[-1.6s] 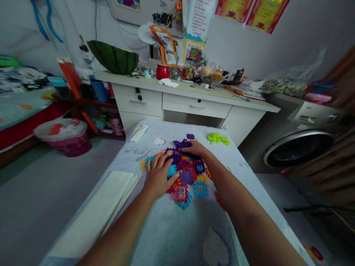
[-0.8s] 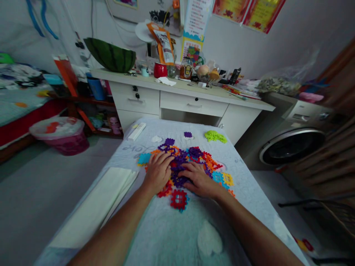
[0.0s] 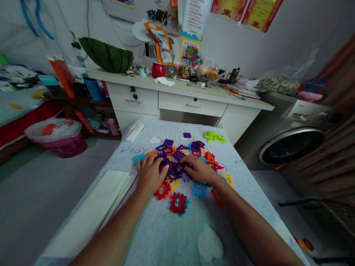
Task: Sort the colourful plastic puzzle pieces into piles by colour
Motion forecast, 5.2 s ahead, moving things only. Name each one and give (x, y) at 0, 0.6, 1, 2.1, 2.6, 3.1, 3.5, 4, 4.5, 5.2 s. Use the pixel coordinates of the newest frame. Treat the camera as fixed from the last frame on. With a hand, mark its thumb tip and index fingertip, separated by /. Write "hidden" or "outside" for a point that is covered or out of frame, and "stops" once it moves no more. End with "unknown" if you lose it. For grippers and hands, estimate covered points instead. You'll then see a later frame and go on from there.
bunch of lime green puzzle pieces: (215, 137) (215, 137) (212, 135) (212, 142) (207, 141) (212, 140) (204, 148) (177, 162) (182, 165) (181, 159)
left hand: (166, 165)/(163, 160) (170, 171)/(168, 160) (170, 171)/(168, 160) (170, 171)/(168, 161) (170, 171)/(168, 160) (170, 171)/(168, 160) (171, 170)/(168, 160) (173, 171)/(169, 156) (180, 180)/(182, 172) (175, 172)/(175, 164)
right hand: (188, 168)/(180, 164) (202, 146)/(198, 143) (208, 137)/(221, 129) (212, 150)/(208, 147) (204, 138)/(216, 133) (211, 143)/(216, 137) (200, 152)/(202, 143) (198, 144)/(200, 139) (205, 150)/(205, 146) (201, 156)/(201, 150)

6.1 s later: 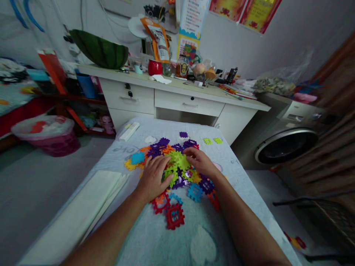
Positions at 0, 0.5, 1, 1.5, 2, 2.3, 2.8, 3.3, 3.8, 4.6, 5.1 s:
left hand: (171, 174)/(172, 160) (167, 170)/(169, 159) (159, 163)/(156, 147) (179, 186)/(181, 170) (182, 193)/(188, 184) (186, 192)/(186, 184) (179, 181)/(179, 169) (175, 174)/(178, 165) (171, 178)/(179, 166) (172, 181)/(177, 173) (173, 181)/(181, 176)
right hand: (187, 160)/(182, 154) (195, 166)/(190, 168) (180, 165)/(174, 161) (191, 177)/(187, 167) (192, 160)/(192, 160) (192, 156)/(193, 153) (190, 179)/(191, 175) (186, 166)/(190, 164) (194, 152)/(193, 150) (198, 146)/(200, 145) (201, 164)/(203, 163)

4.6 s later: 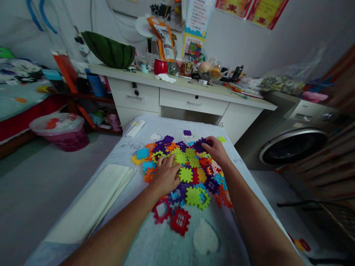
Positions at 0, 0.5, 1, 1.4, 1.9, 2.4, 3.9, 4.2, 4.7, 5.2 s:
lime green square puzzle piece: (221, 140) (221, 140) (221, 140) (221, 140) (221, 140) (221, 140) hidden (213, 139) (214, 140) (207, 133)
lime green square puzzle piece: (211, 139) (211, 139) (211, 139) (211, 139) (211, 139) (211, 139) (211, 139) (210, 139) (212, 140) (206, 134)
left hand: (176, 176)/(181, 169) (177, 177)/(185, 172) (149, 154)/(151, 148) (151, 154)/(150, 149) (154, 157)/(154, 152) (153, 158)/(157, 153) (155, 159)/(157, 153) stops
right hand: (202, 144)/(203, 143) (204, 161)/(207, 160) (198, 151)/(199, 153) (171, 154)/(165, 152) (179, 163)/(173, 165) (168, 163)/(165, 162) (209, 139)/(213, 135) (209, 142)/(214, 138) (211, 143)/(217, 138) (199, 139)/(201, 137)

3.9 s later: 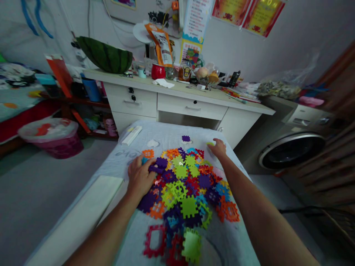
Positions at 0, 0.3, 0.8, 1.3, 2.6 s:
solid purple puzzle piece: (186, 138) (186, 138) (186, 138) (186, 138) (183, 152)
left hand: (152, 169)/(155, 162) (153, 170)/(156, 164) (152, 172)/(156, 163) (153, 170)/(156, 163) (160, 171)/(155, 175)
right hand: (208, 145)/(212, 141) (209, 148)/(214, 144) (210, 149)/(217, 144) (199, 146)/(200, 144) (188, 149)/(186, 154)

